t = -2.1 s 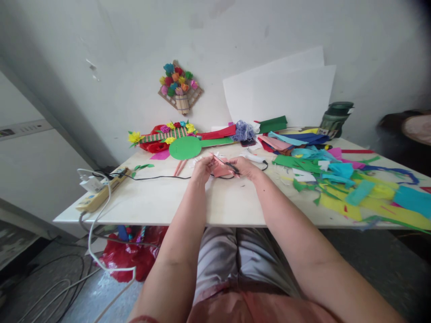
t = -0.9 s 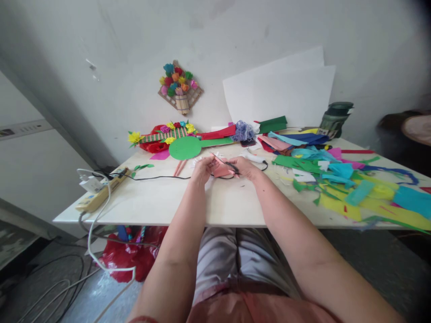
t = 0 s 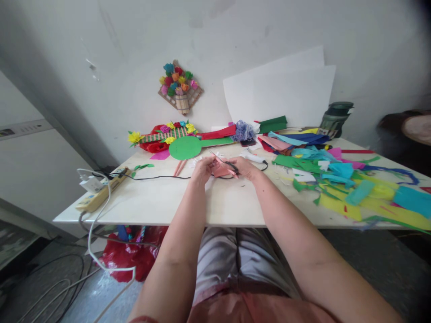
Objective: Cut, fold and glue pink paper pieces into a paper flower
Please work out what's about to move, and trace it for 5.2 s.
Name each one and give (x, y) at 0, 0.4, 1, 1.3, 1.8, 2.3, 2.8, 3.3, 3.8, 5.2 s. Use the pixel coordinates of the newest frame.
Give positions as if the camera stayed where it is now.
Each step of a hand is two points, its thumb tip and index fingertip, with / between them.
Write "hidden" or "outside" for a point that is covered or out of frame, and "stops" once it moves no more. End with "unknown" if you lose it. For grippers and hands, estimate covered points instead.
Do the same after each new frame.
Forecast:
black-handled scissors: (228, 165) (228, 165) (227, 164) (226, 157) (222, 161) (217, 171) (218, 176) stops
narrow pink paper strip: (217, 159) (216, 159) (212, 158) (203, 157) (203, 155) (210, 158) stops
left hand: (215, 158)/(215, 158) (215, 158)/(215, 158) (211, 156)/(211, 157) (206, 154)/(206, 155) (200, 151)/(200, 153) (205, 151)/(204, 154) (205, 153)/(203, 156) (208, 152)/(207, 156) (209, 150)/(210, 156) (203, 148)/(209, 153)
right hand: (220, 165)/(228, 172) (221, 163)/(228, 173) (220, 164)/(222, 167) (222, 160)/(223, 162) (222, 166)/(221, 163) (218, 174)/(220, 172) (223, 163)/(219, 165) (215, 163)/(215, 166) (214, 163)/(214, 167) (214, 165)/(216, 164)

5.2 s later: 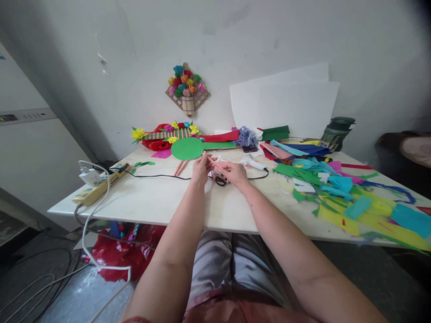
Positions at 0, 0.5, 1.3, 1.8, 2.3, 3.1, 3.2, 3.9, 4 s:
narrow pink paper strip: (214, 162) (214, 160) (215, 161) (214, 156) (216, 160) (204, 157) stops
left hand: (206, 150)/(211, 156) (212, 153)/(212, 157) (215, 157)/(213, 160) (216, 156)/(214, 156) (215, 152)/(216, 155) (207, 153)/(207, 158) (204, 153)/(204, 158) stops
right hand: (216, 168)/(218, 167) (220, 162)/(217, 167) (223, 160)/(220, 167) (219, 167)/(217, 167) (221, 170)/(221, 170) (222, 173)/(221, 171) (221, 176)/(222, 174) (216, 176)/(218, 175) (217, 176)/(218, 174)

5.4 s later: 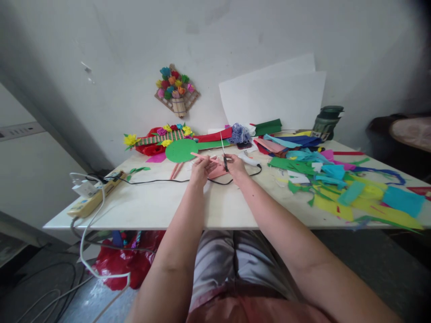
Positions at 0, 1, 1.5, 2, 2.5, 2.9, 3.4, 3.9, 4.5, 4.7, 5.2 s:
black-handled scissors: (224, 154) (216, 164) (215, 167) (216, 167) (216, 167) (216, 165) (215, 162) stops
left hand: (209, 157)/(209, 158) (198, 156)/(200, 154) (199, 156)/(201, 153) stops
right hand: (217, 159)/(223, 156) (209, 164)/(212, 169) (208, 164)/(212, 171) (208, 165)/(211, 170) (208, 166)/(211, 170) (208, 167)/(211, 171) (211, 165)/(212, 167) (216, 170)/(216, 164) stops

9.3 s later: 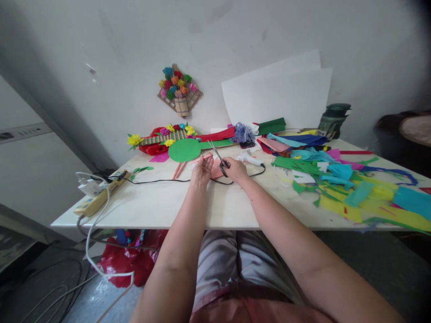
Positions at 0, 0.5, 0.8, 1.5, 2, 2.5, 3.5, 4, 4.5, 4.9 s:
black-handled scissors: (220, 160) (219, 161) (219, 160) (217, 166) (217, 165) (216, 165) (237, 149) (239, 149) (231, 150) (231, 150)
narrow pink paper strip: (203, 161) (203, 160) (203, 160) (203, 162) (204, 162) (204, 162) (221, 160) (223, 163) (221, 160) (220, 159)
left hand: (203, 156)/(206, 154) (205, 158)/(206, 153) (204, 158)/(205, 154) (203, 159)/(204, 157) (204, 160)/(205, 156) (204, 160)/(206, 155) (222, 163)/(225, 164) (227, 165)/(228, 168) (224, 162)/(225, 162) (219, 157)/(223, 163)
right hand: (221, 166)/(220, 162) (220, 167)/(218, 164) (221, 167)/(219, 163) (218, 172)/(219, 168) (218, 173)/(218, 167) (220, 171)/(217, 165) (226, 153)/(232, 151) (229, 152)/(234, 149) (224, 158)/(228, 150) (224, 158)/(227, 149)

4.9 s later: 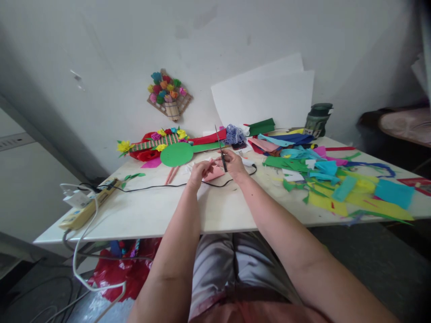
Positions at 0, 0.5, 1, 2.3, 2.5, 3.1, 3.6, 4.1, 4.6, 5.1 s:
black-handled scissors: (222, 153) (218, 154) (213, 157) (217, 166) stops
narrow pink paper strip: (211, 162) (208, 161) (205, 161) (204, 164) stops
left hand: (210, 161)/(215, 166) (207, 159)/(214, 161) (206, 158)/(209, 160) (208, 164)/(209, 169) (208, 164)/(208, 170) (209, 164)/(209, 170) (210, 164)/(209, 171) (210, 162)/(207, 169) stops
right hand: (214, 161)/(218, 152) (213, 164)/(216, 157) (210, 165)/(211, 160) (222, 174)/(217, 165) (221, 174)/(218, 166) (220, 175)/(217, 165) (220, 176)/(217, 165) (221, 174)/(217, 167) (222, 172)/(218, 166) (222, 173)/(219, 170)

